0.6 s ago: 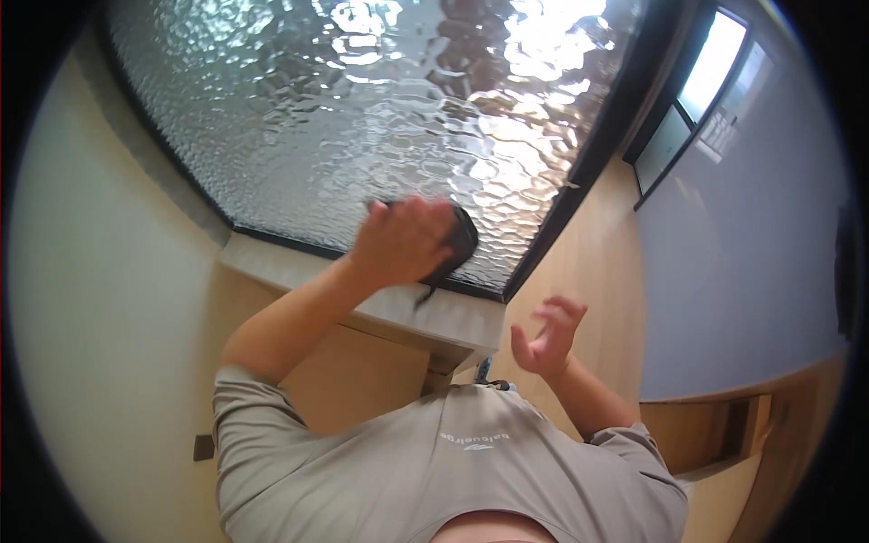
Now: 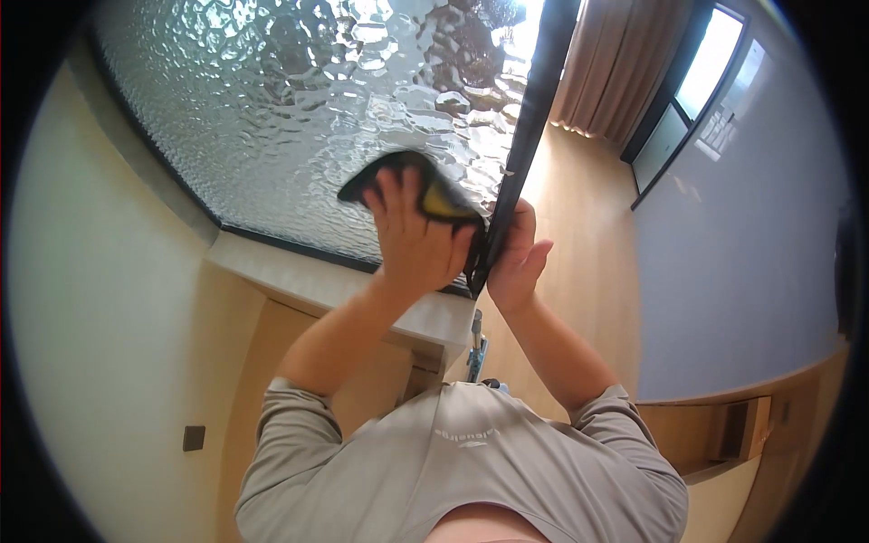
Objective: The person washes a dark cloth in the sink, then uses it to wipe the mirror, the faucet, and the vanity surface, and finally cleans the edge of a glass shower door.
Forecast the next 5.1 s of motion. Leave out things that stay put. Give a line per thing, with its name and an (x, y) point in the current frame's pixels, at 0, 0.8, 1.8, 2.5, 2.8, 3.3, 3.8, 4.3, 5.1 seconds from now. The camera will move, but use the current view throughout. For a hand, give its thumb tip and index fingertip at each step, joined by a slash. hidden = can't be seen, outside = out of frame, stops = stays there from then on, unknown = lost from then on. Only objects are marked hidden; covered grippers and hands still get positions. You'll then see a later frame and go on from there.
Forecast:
dark gray and yellow cloth: (418, 201) (231, 92) (206, 135) (194, 158) (165, 152) (226, 205) (271, 210) (367, 210) (314, 229)
left hand: (469, 230)/(440, 185) (268, 99)/(244, 70) (213, 118)/(201, 116) (199, 149)/(178, 143) (176, 142)/(154, 129) (210, 191)/(209, 192) (303, 213)/(265, 193) (420, 250)/(394, 213) (330, 221)/(306, 217)
right hand: (558, 244)/(496, 194) (500, 229)/(509, 206) (553, 233)/(560, 207) (541, 235)/(550, 209) (539, 239)/(545, 213) (529, 229)/(537, 201) (533, 226)/(538, 205) (518, 235)/(523, 209) (546, 248)/(525, 200)

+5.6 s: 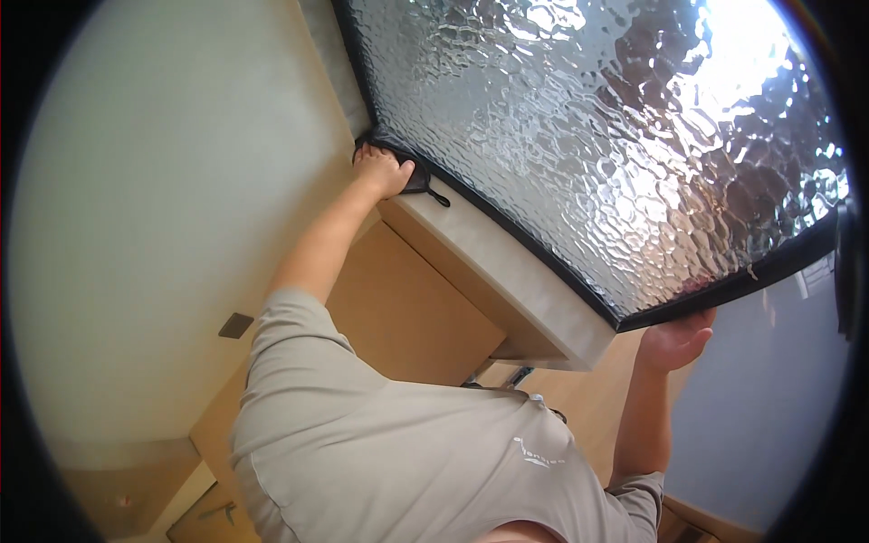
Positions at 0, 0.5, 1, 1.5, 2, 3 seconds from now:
dark gray and yellow cloth: (391, 164) (409, 172) (441, 205) (545, 310) (504, 260) (729, 390)
left hand: (409, 163)/(380, 143) (438, 175)/(411, 163) (472, 226)/(427, 184) (557, 370)/(548, 301) (548, 278)/(504, 239) (729, 382)/(734, 367)
right hand: (710, 333)/(708, 276) (710, 324)/(705, 270) (712, 327)/(709, 273) (708, 315)/(700, 261) (717, 379)/(716, 338) (731, 406)/(732, 391)

